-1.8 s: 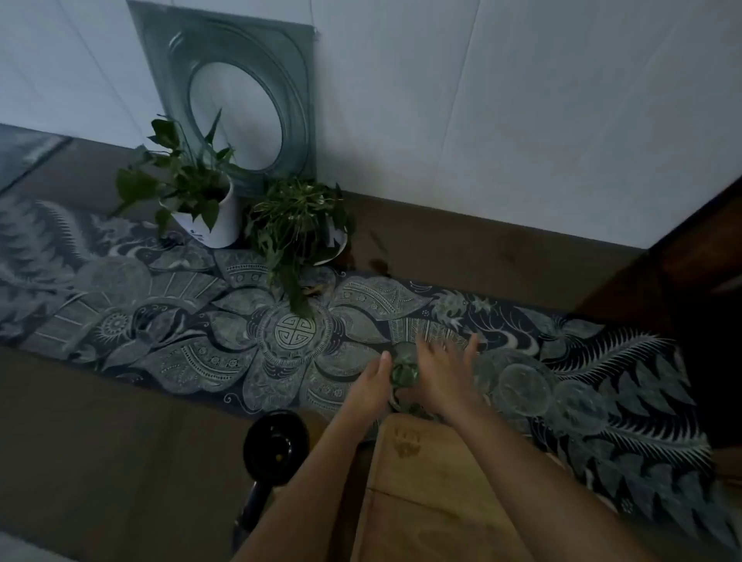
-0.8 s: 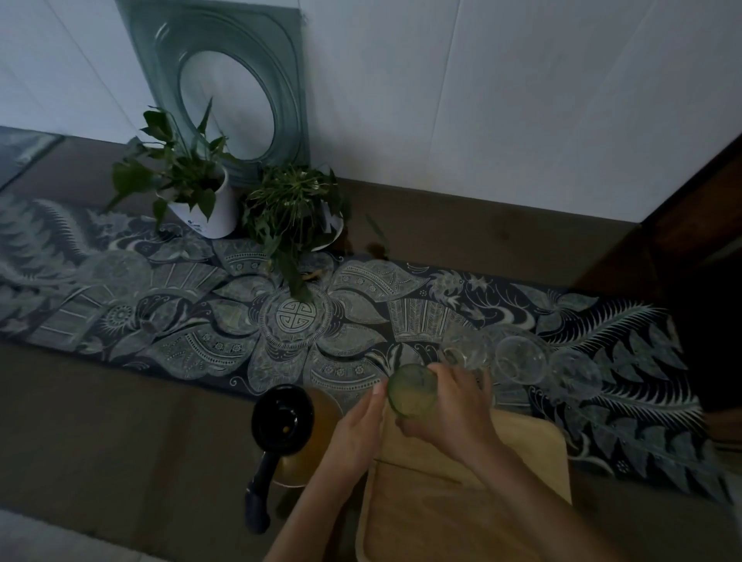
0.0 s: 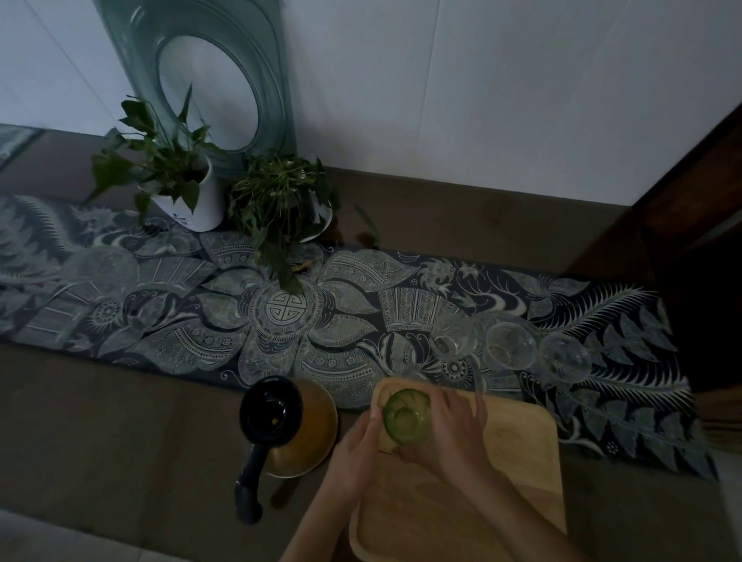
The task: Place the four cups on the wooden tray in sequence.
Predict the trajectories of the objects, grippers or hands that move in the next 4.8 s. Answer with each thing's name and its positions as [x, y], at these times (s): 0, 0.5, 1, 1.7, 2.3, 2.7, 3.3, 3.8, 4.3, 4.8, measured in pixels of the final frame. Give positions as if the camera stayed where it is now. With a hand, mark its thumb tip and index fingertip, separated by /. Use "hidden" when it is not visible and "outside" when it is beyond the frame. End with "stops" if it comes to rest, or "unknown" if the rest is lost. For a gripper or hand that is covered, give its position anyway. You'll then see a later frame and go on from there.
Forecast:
clear glass cup: [453, 340] [453, 340] [451, 339] [479, 347] [513, 440] [510, 445] [512, 438] stops
left hand: [376, 402]/[396, 408] [402, 356]/[411, 362] [431, 322]/[429, 331] [463, 343]/[461, 336] [509, 455]/[490, 431] [514, 463]/[497, 444] [523, 462]/[502, 437] [504, 440]/[492, 414] [512, 330]/[477, 323] [538, 360]/[480, 334]
right hand: [387, 451]/[420, 383] [430, 354]/[464, 321] [438, 363]/[461, 314] [453, 362]/[492, 330] [496, 466]/[517, 416] [496, 475]/[520, 426] [504, 464]/[522, 403] [513, 431]/[544, 384] [502, 372]/[520, 312] [503, 378]/[534, 311]

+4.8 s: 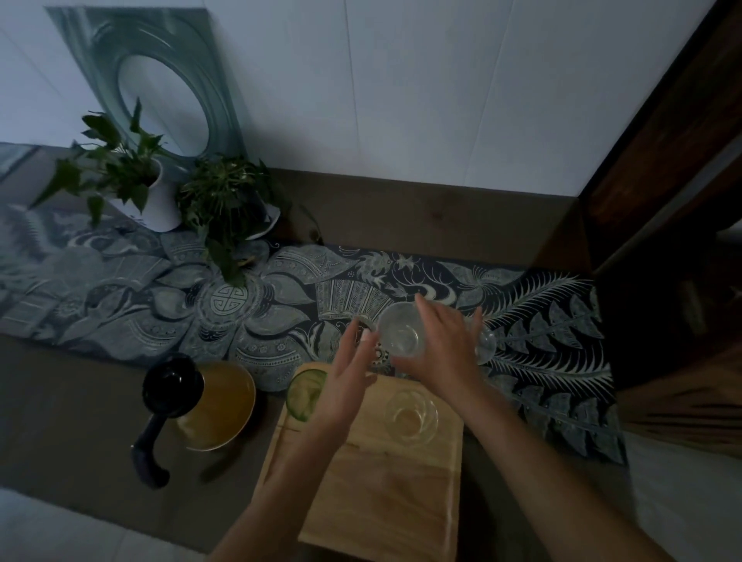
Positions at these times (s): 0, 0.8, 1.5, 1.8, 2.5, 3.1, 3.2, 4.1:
clear plastic cup: [402, 330] [290, 477] [277, 486] stops
clear plastic cup: [482, 344] [482, 344] [482, 344] [482, 344] [466, 343] [467, 340] [468, 336] [389, 511]
left hand: [374, 329]/[358, 312] [223, 491]/[240, 472] [202, 493]/[228, 468] [214, 454]/[243, 422] [449, 316]/[444, 319] [452, 316]/[450, 322] [449, 316]/[458, 322] [313, 543]/[335, 484]
right hand: [384, 355]/[420, 293] [269, 516]/[305, 428] [238, 537]/[308, 438] [332, 451]/[376, 400] [454, 372]/[495, 322] [455, 366]/[481, 331] [454, 363]/[481, 326] outside/[407, 479]

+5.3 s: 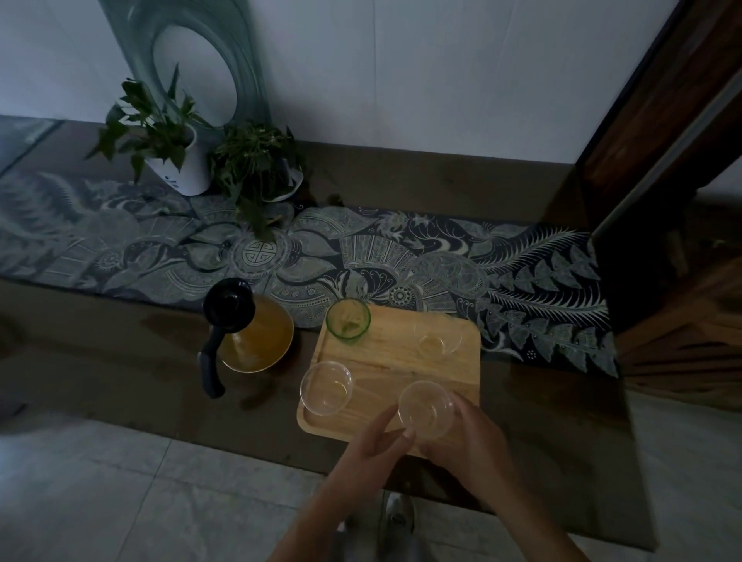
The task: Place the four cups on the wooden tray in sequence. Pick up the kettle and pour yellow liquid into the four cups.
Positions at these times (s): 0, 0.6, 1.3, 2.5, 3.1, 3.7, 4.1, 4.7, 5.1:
clear plastic cup: [425, 410] [421, 407] [419, 393] stops
glass kettle with black lid and handle: [245, 326] [245, 326] [245, 326] [237, 330] [198, 406] [330, 495] [351, 476] [362, 451] [363, 454]
left hand: [413, 432]/[409, 411] [409, 430]/[411, 413] [170, 342]/[179, 336] [165, 327]/[175, 326] [161, 324]/[179, 319] [290, 429]/[302, 364] [320, 427]/[337, 349] [318, 424]/[339, 354] [317, 423]/[337, 356]
right hand: [419, 448]/[423, 398] [393, 432]/[417, 393] [214, 344]/[234, 338] [219, 326]/[215, 362] [189, 404]/[207, 462] [338, 505]/outside [342, 455]/[359, 530] [344, 402]/[383, 467] [340, 402]/[379, 460]

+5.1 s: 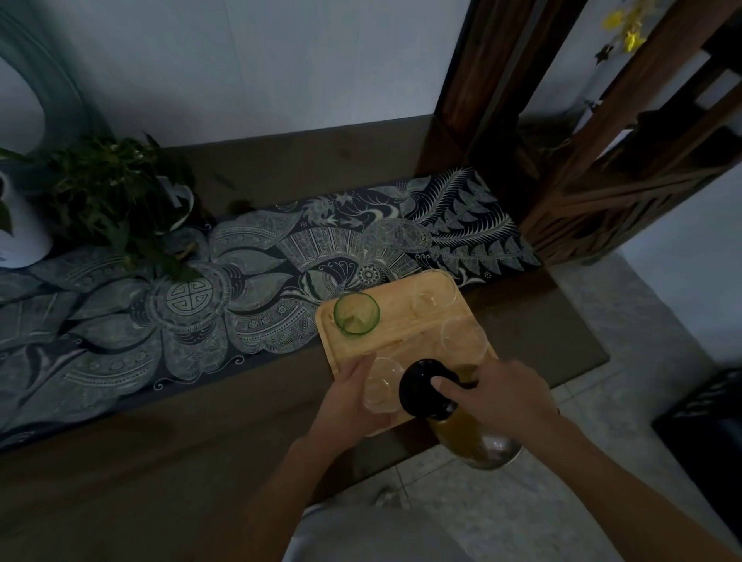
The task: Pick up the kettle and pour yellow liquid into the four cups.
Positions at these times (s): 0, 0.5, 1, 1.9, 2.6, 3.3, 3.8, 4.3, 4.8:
glass kettle with black lid and handle: [457, 414] [452, 417] [452, 410] [450, 409] [443, 404] stops
right hand: [435, 380]/[488, 405] [417, 377]/[464, 391] [407, 372]/[444, 358] [403, 368]/[433, 349] [394, 364]/[418, 342] [393, 361]/[424, 349] stops

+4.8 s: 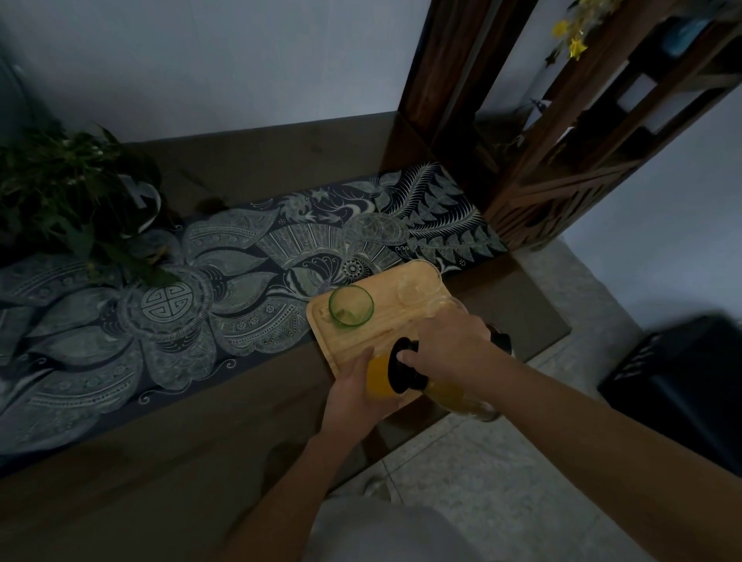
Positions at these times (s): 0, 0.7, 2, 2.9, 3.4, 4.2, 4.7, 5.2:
glass kettle with black lid and handle: [444, 382] [449, 399] [538, 312] [527, 318] [516, 310] stops
left hand: [406, 399]/[371, 346] [408, 397]/[368, 345] [471, 336]/[427, 309] [469, 355]/[429, 321] stops
right hand: [396, 345]/[425, 333] [429, 363]/[481, 389] [517, 293]/[551, 302] [486, 310]/[521, 301] [473, 309]/[491, 294] [470, 310]/[483, 289] stops

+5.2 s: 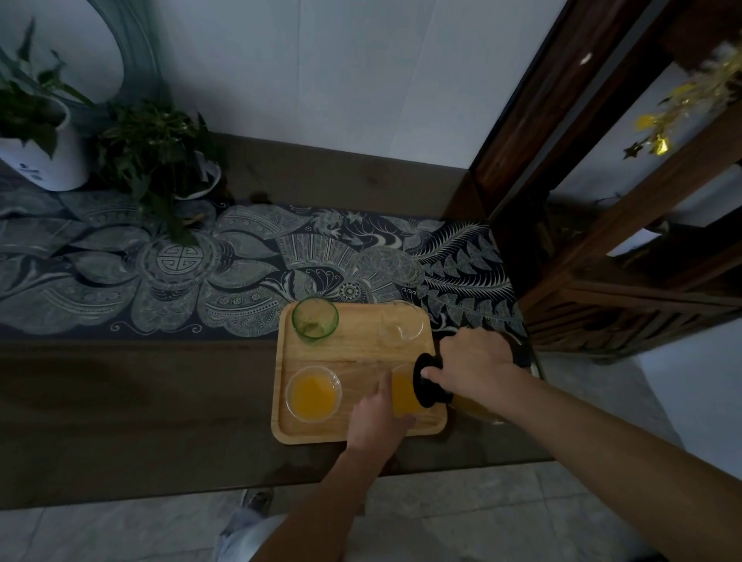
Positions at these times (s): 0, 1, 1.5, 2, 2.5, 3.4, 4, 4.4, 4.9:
glass kettle with black lid and handle: [471, 384] [469, 381] [470, 383] [480, 406] [494, 385] [458, 314] [459, 304] [454, 299] [451, 299]
left hand: [413, 414]/[387, 365] [415, 416]/[388, 365] [414, 418]/[385, 363] [425, 434]/[383, 363] [405, 381]/[374, 343] [409, 343]/[382, 298] [410, 346]/[383, 302] [411, 341]/[385, 302] [413, 344]/[389, 295]
right hand: [419, 363]/[448, 353] [418, 359]/[446, 343] [421, 359]/[459, 354] [449, 375]/[497, 388] [473, 354]/[523, 379] [424, 292]/[465, 297] [414, 295]/[447, 284] [407, 295]/[427, 282] [403, 295]/[422, 281]

